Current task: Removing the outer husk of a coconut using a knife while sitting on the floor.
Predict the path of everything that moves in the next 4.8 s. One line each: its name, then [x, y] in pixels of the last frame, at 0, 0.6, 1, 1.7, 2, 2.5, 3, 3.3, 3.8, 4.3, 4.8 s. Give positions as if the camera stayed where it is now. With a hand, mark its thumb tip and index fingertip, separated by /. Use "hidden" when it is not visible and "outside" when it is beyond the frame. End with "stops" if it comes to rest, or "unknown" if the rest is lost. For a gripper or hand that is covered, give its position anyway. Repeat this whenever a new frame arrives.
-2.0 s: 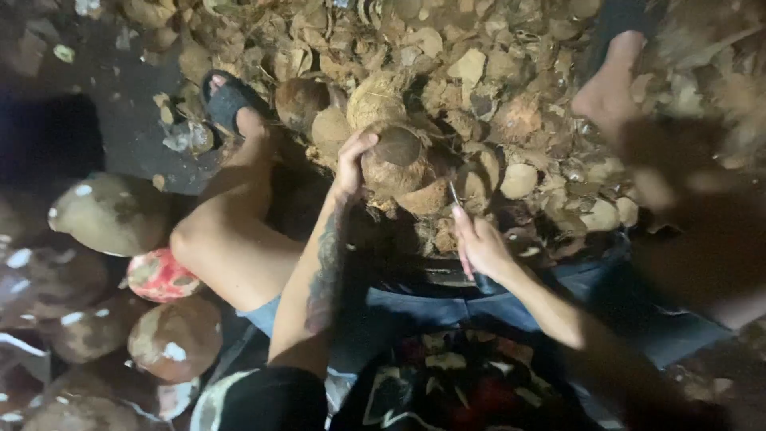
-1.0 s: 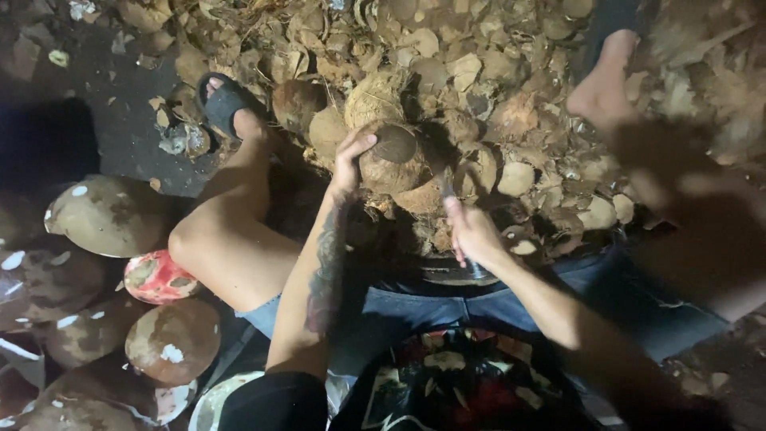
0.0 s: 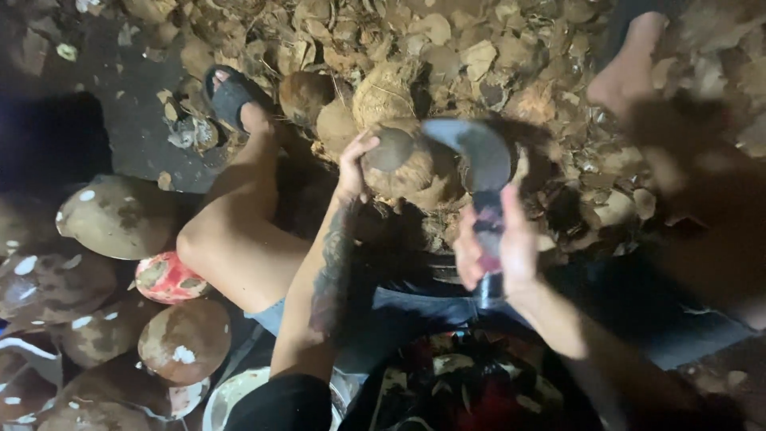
partly shelled brown coconut: [396, 160] [398, 156] [398, 152] [406, 151] [404, 148] [402, 148] [403, 152] [395, 150] [393, 144] [400, 151] [393, 156]
curved machete knife: [485, 182] [610, 223] [458, 199] [451, 193] [524, 221] [550, 216] [488, 190] [455, 192] [553, 236] [493, 192] [434, 189]
left hand: [376, 134]/[377, 121] [377, 145]/[373, 120] [378, 129]/[370, 119] [381, 127]/[375, 121] [372, 124]/[372, 125] [374, 123]/[374, 130] [374, 127]/[370, 127] [369, 121]/[364, 123] [366, 116]/[380, 113] [379, 128]/[379, 113] [412, 145]/[375, 108]
right hand: [520, 191]/[469, 224] [528, 312]/[509, 283] [466, 209]/[466, 242] [458, 231]/[456, 246] [450, 249]/[450, 239] [490, 295]/[482, 263] [483, 239]/[468, 236] [450, 207]/[452, 224] [488, 297]/[511, 208] [475, 266]/[479, 254] [441, 207]/[443, 231]

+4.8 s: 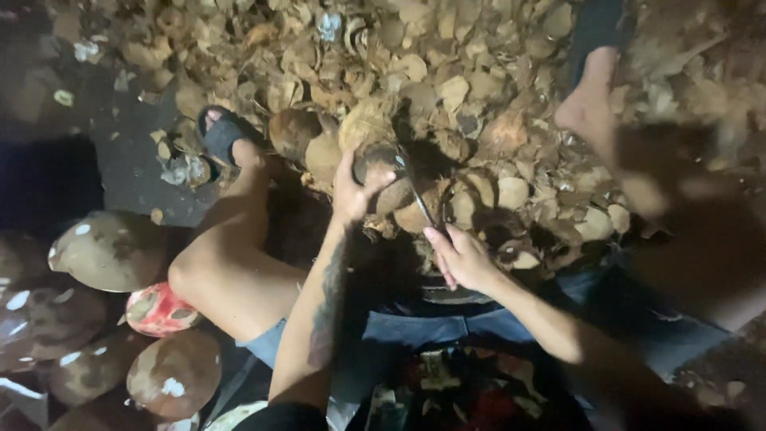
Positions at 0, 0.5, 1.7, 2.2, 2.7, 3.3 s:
curved machete knife: [423, 206] [495, 179] [547, 274] [480, 213] [448, 208] [442, 208]
left hand: [401, 165]/[365, 132] [386, 155]/[372, 127] [370, 138]/[371, 136] [375, 139]/[376, 138] [367, 141]/[375, 139] [358, 151]/[361, 146]
right hand: [430, 223]/[433, 246] [507, 188]/[475, 215] [470, 303]/[468, 284] [459, 275]/[456, 269] [448, 233]/[448, 271] [438, 217]/[449, 254]

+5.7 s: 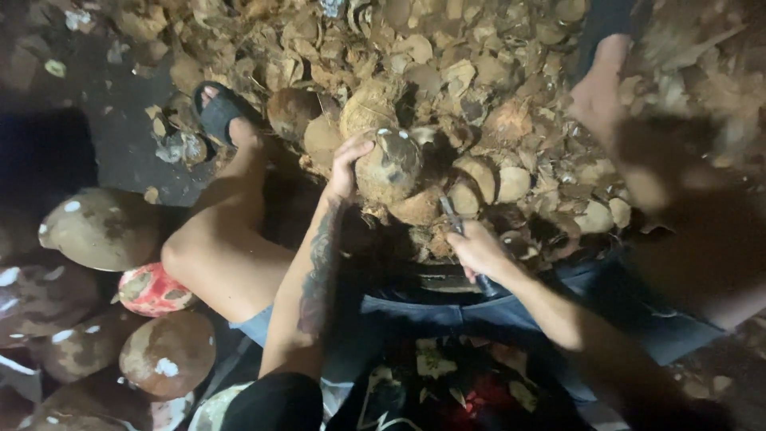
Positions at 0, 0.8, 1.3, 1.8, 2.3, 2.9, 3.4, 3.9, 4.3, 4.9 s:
partly shelled brown coconut: [388, 165] [388, 170] [379, 163] [385, 172] [373, 171] [372, 177] [372, 181] [381, 172] [387, 164] [385, 159]
curved machete knife: [451, 215] [464, 192] [430, 209] [454, 193] [455, 215] [451, 205] [488, 262] [459, 197] [515, 177] [444, 192]
left hand: [375, 143]/[379, 125] [373, 147]/[374, 133] [373, 152]/[354, 137] [377, 156]/[370, 134] [355, 159]/[357, 143] [361, 162]/[363, 142] [357, 168]/[366, 139] [373, 156]/[370, 141] [387, 160]/[366, 131] [385, 153]/[370, 122]
right hand: [446, 246]/[451, 242] [454, 245]/[458, 259] [439, 241]/[446, 258] [452, 250]/[453, 253] [444, 237]/[448, 252] [451, 234]/[451, 247] [455, 262]/[462, 263] [450, 244]/[452, 254] [481, 253]/[482, 255] [452, 252]/[452, 247]

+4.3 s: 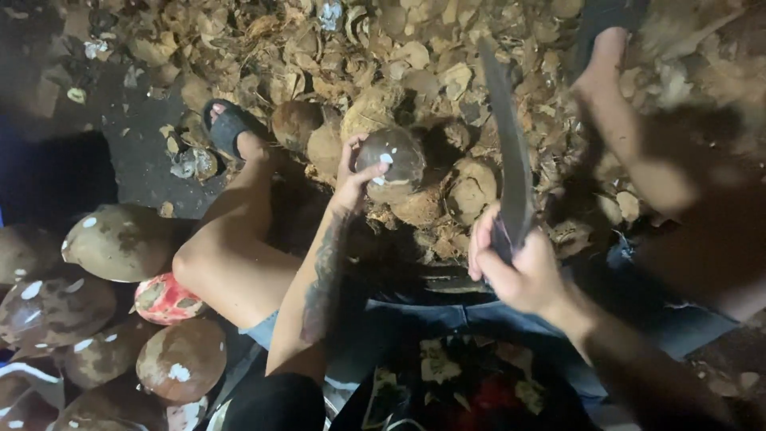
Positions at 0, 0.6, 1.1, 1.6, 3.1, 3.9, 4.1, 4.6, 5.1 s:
curved machete knife: [513, 174] [445, 191] [460, 193] [443, 188] [467, 195] [550, 148] [462, 187] [437, 188] [466, 183]
right hand: [481, 250]/[481, 251] [454, 250]/[454, 246] [463, 234]/[467, 246] [460, 232]/[464, 224] [449, 245]/[454, 256] [475, 218]/[483, 212] [453, 233]/[456, 239] [449, 244]/[464, 238] [459, 218]/[455, 212]

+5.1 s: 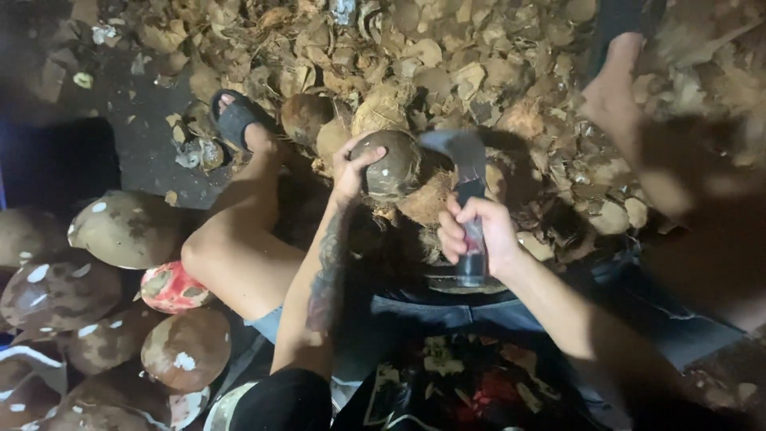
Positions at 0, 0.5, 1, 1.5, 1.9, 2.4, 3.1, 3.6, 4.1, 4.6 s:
curved machete knife: [469, 182] [440, 197] [485, 234] [460, 196] [560, 207] [491, 186] [480, 173] [453, 210] [483, 244] [481, 229]
left hand: [387, 152]/[374, 130] [367, 154]/[373, 123] [373, 168]/[389, 133] [376, 155]/[380, 139] [371, 129]/[368, 149] [379, 129]/[368, 145] [380, 127]/[358, 131] [379, 146]/[369, 146] [373, 140]/[371, 132] [376, 140]/[373, 129]
right hand: [462, 217]/[458, 211] [455, 245]/[470, 241] [467, 249]/[474, 251] [456, 227]/[453, 220] [467, 260]/[478, 258] [466, 249]/[468, 249] [468, 225]/[465, 215] [450, 238]/[462, 256] [451, 255]/[455, 243] [443, 243]/[450, 235]

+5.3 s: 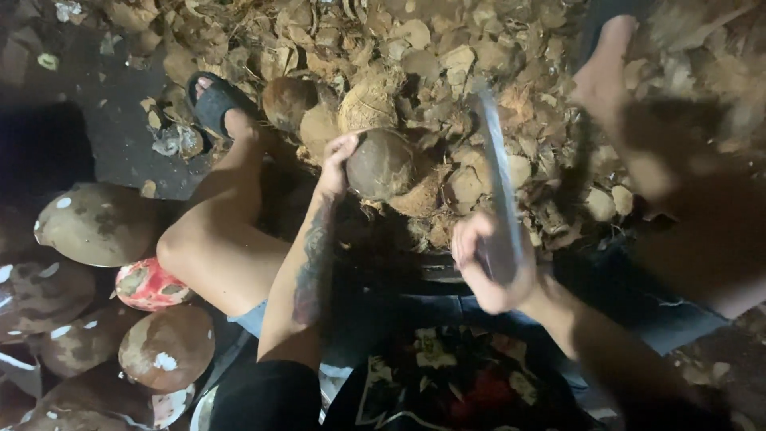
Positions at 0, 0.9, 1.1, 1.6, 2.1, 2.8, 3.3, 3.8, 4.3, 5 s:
partly shelled brown coconut: [379, 164] [382, 158] [382, 163] [388, 162] [389, 171] [390, 169] [384, 169] [398, 157] [397, 160] [403, 155]
curved machete knife: [503, 198] [451, 200] [468, 192] [462, 186] [470, 182] [451, 200] [450, 194] [460, 182] [433, 190] [437, 186]
left hand: [363, 139]/[373, 129] [372, 146]/[374, 126] [377, 153]/[381, 129] [387, 143]/[387, 132] [382, 146]/[392, 139] [381, 139]/[392, 137] [393, 160]/[383, 139] [383, 127]/[379, 134] [397, 133]/[381, 133] [395, 128]/[385, 125]
right hand: [457, 249]/[458, 252] [449, 236]/[453, 244] [455, 244]/[452, 246] [456, 225]/[459, 225] [469, 223]/[471, 224] [463, 239]/[461, 224] [458, 231]/[462, 226] [456, 230]/[458, 227] [440, 230]/[445, 224] [444, 231]/[450, 227]

